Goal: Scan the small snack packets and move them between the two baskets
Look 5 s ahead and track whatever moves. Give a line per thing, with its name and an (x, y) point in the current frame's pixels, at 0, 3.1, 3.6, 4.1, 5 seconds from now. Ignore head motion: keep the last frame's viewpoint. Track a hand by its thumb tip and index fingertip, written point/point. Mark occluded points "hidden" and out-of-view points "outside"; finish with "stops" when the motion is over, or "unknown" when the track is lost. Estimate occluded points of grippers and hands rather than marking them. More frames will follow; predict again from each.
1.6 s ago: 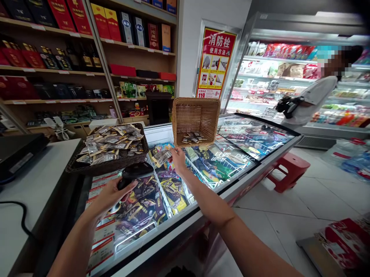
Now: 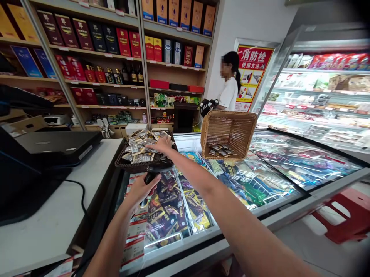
black handheld barcode scanner: (156, 170) (157, 168) (160, 173) (165, 174) (173, 177)
small clear and gold snack packet: hidden hidden (160, 146) (201, 154) (196, 164)
right hand: (148, 147)/(156, 142) (192, 146)/(192, 145) (162, 146)/(160, 145) (202, 151)/(204, 152) (201, 157)/(201, 157)

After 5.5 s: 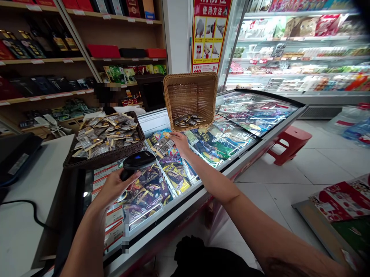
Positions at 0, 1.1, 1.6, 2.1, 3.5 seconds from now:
black handheld barcode scanner: (136, 162) (124, 159) (97, 161) (61, 164) (134, 160)
small clear and gold snack packet: (165, 144) (183, 119) hidden hidden hidden
small clear and gold snack packet: hidden hidden (94, 140) (95, 128) (164, 142)
left hand: (143, 175)/(131, 182) (133, 165)/(125, 176) unknown
right hand: (166, 134)/(169, 136) (185, 119)/(187, 119) (94, 143)/(104, 142) (104, 131)/(107, 128) (168, 133)/(170, 137)

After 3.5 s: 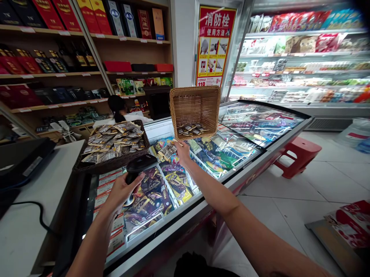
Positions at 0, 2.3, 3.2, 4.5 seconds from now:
black handheld barcode scanner: (139, 165) (132, 163) (148, 167) (114, 164)
small clear and gold snack packet: hidden (157, 147) (170, 146) hidden
left hand: (150, 175)/(137, 183) (142, 169)/(134, 179) (157, 177)/(146, 184) (124, 165)/(122, 176)
right hand: (173, 140)/(175, 144) (161, 134)/(165, 139) (175, 140)/(176, 145) (138, 139)/(132, 138)

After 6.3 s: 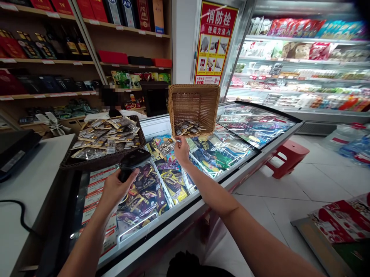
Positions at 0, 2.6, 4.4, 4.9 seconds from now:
black handheld barcode scanner: hidden (113, 161) (126, 165) (126, 166)
right hand: (177, 143)/(174, 139) (165, 140)/(168, 139) (167, 143)/(169, 141) unknown

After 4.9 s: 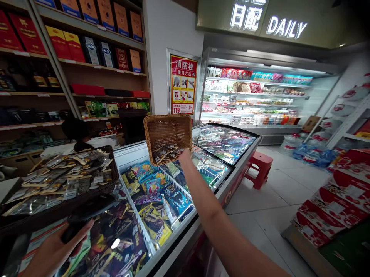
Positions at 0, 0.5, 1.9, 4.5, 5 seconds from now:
black handheld barcode scanner: (92, 213) (91, 213) (86, 211) (79, 212) (31, 220)

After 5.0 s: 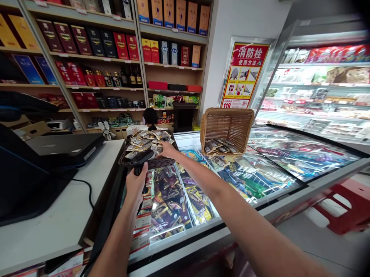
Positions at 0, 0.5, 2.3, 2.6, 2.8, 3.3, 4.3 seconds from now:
black handheld barcode scanner: (141, 159) hidden (176, 174) (170, 171) (163, 166) (155, 162) (176, 171)
small clear and gold snack packet: (157, 147) (191, 149) (220, 140) hidden hidden hidden hidden
small clear and gold snack packet: hidden hidden hidden hidden hidden (162, 140) (199, 157)
right hand: (152, 156)/(158, 147) (190, 148)/(193, 144) (221, 140)/(224, 140) (207, 142)/(208, 140) (187, 142)/(184, 140) (170, 147)/(168, 151) (201, 155)/(204, 156)

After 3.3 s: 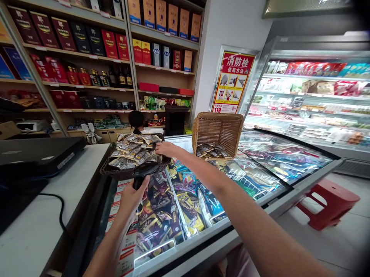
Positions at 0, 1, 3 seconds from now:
black handheld barcode scanner: (144, 171) (167, 180) (132, 169)
small clear and gold snack packet: (153, 145) (191, 163) hidden
left hand: (153, 175)/(144, 187) (174, 192)/(160, 198) (139, 173)/(136, 183)
right hand: (161, 152)/(159, 157) (193, 160)/(196, 162) (153, 158)/(151, 162)

